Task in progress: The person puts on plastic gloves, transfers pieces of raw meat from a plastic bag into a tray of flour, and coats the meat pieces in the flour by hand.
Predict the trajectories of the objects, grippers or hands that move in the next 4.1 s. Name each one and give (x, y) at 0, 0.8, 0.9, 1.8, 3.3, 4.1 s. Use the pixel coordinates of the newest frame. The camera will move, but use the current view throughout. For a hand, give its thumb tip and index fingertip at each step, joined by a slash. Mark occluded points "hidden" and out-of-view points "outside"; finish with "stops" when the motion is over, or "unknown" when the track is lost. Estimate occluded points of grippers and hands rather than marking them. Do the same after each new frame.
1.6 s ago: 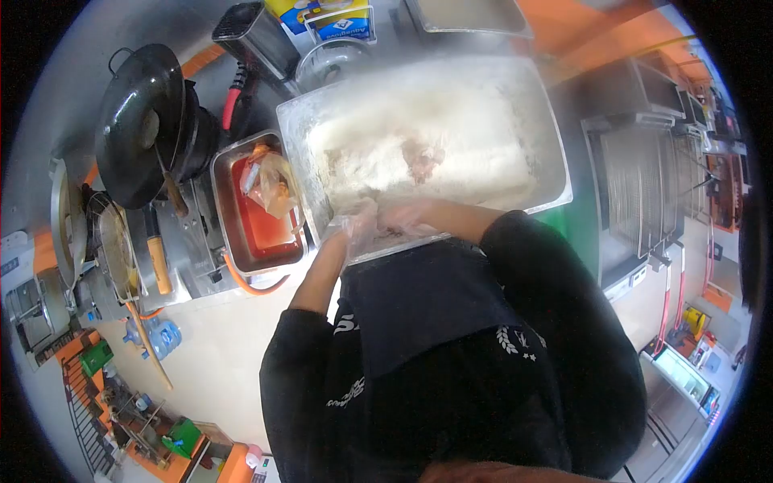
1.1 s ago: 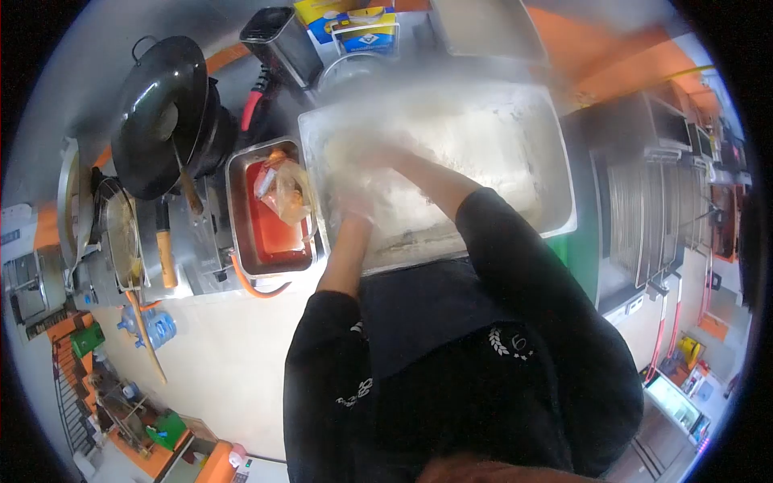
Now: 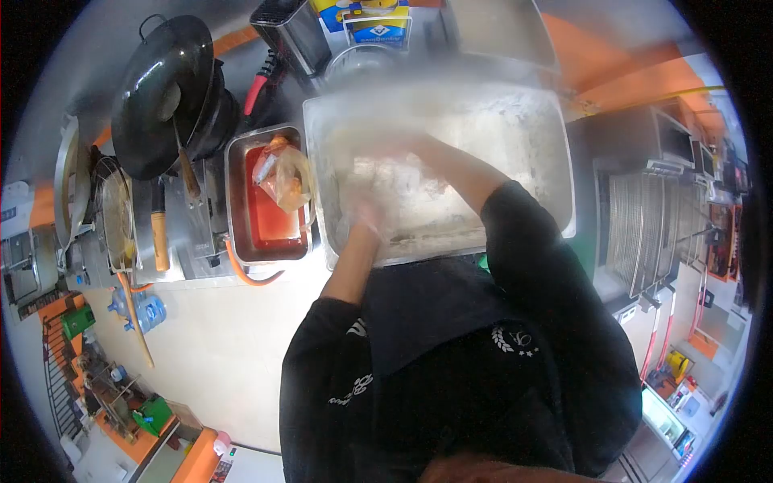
flour-coated piece of raw meat: (374, 173) hidden hidden (404, 152) (400, 150) (397, 153)
left hand: (364, 182)/(370, 173) (375, 154)/(377, 142) (368, 140)/(359, 132) (386, 149)/(384, 139) (380, 130)/(373, 123) (368, 138)/(362, 132)
right hand: (354, 150)/(359, 142) (398, 170)/(402, 154) (393, 168)/(402, 166) (428, 141)/(428, 136) (431, 115)/(428, 116) (428, 134)/(425, 125)

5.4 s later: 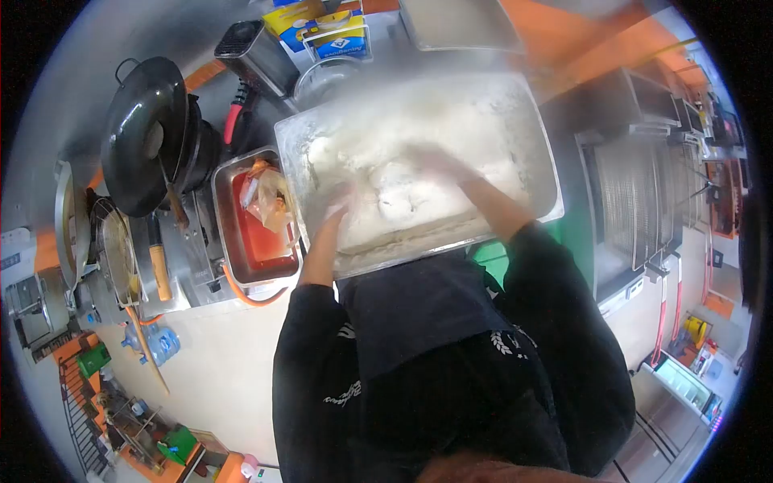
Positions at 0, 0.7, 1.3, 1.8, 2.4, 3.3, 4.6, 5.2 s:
flour-coated piece of raw meat: hidden (380, 165) (393, 176) (392, 210) (399, 234) (384, 160) (364, 170) (375, 163)
left hand: (356, 168)/(353, 161) (355, 162)/(360, 158) (358, 188)/(358, 184) (361, 185)/(374, 184) (389, 218)/(391, 219) (356, 154)/(370, 148) (340, 178)/(346, 170) (347, 163)/(359, 154)
right hand: (401, 154)/(402, 144) (400, 148)/(397, 146) (417, 155)/(410, 155) (401, 184)/(405, 187) (407, 225)/(397, 215) (420, 159)/(410, 138) (386, 179)/(375, 153) (389, 168)/(382, 146)

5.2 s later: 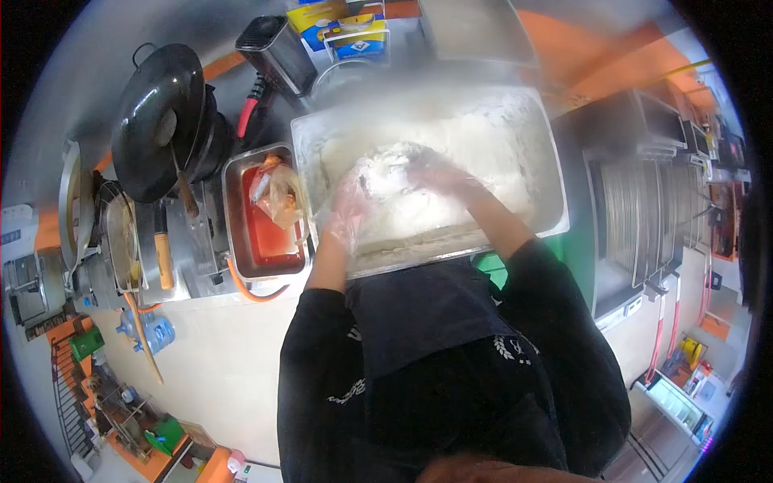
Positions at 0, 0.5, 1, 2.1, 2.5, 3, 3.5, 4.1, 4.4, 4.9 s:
flour-coated piece of raw meat: (389, 167) (384, 169) (383, 171) (389, 204) (392, 221) (384, 195) (380, 156) (384, 163) (390, 162) (400, 161)
left hand: (361, 165)/(373, 157) (356, 170)/(364, 166) (351, 174)/(340, 171) (377, 178)/(373, 178) (379, 175)/(380, 174) (368, 175)/(375, 183) (351, 159)/(363, 165) (356, 143)/(354, 144) (371, 183)/(362, 181) (372, 170)/(363, 162)
right hand: (402, 173)/(396, 150) (398, 176)/(395, 149) (410, 179)/(408, 159) (386, 182)/(384, 168) (393, 188)/(395, 185) (403, 183)/(395, 179) (417, 149)/(419, 142) (395, 158)/(397, 146) (415, 176)/(416, 169) (399, 170)/(397, 162)

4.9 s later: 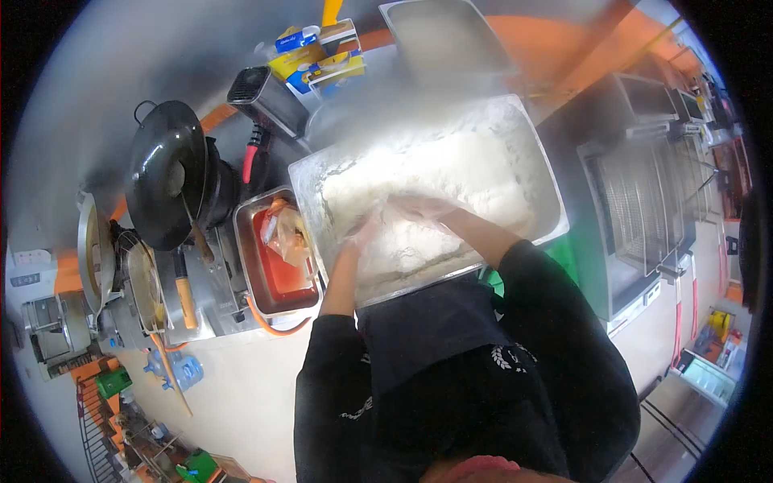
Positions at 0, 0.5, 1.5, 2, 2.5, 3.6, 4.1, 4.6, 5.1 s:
flour-coated piece of raw meat: (394, 190) (404, 188) (446, 199) (453, 204) (439, 204) (421, 191) (426, 203) (411, 201) (410, 194)
left hand: (370, 203)/(362, 195) (391, 197)/(390, 179) (427, 213)/(428, 206) (447, 216)/(442, 214) (436, 201)/(435, 201) (422, 194)/(421, 186) (428, 195)/(427, 192) (416, 190)/(425, 189) (424, 195)/(428, 191)
right hand: (394, 200)/(393, 191) (439, 170)/(433, 163) (476, 198)/(451, 193) (468, 211)/(468, 203) (461, 215)/(456, 202) (459, 248)/(454, 218) (452, 228)/(447, 194) (455, 209)/(452, 184) (495, 168)/(453, 175)

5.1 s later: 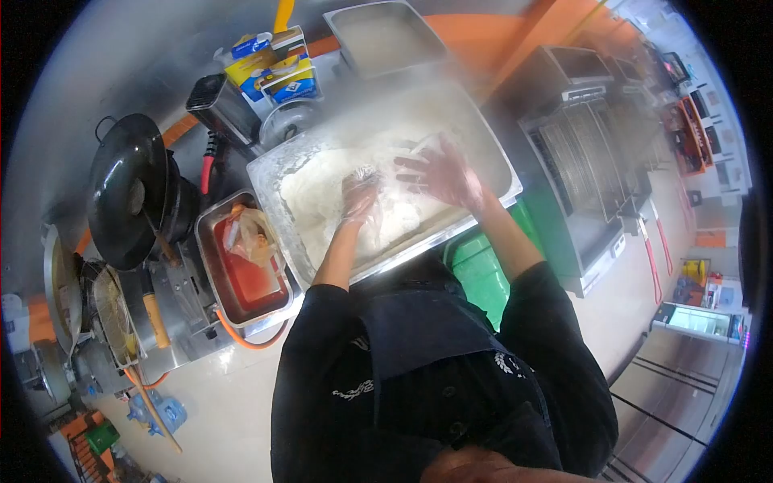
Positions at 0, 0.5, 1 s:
left hand: (379, 177)/(382, 174) (376, 186)/(379, 185) (387, 184)/(356, 164)
right hand: (442, 133)/(404, 149) (457, 130)/(415, 140) (394, 184)/(387, 178)

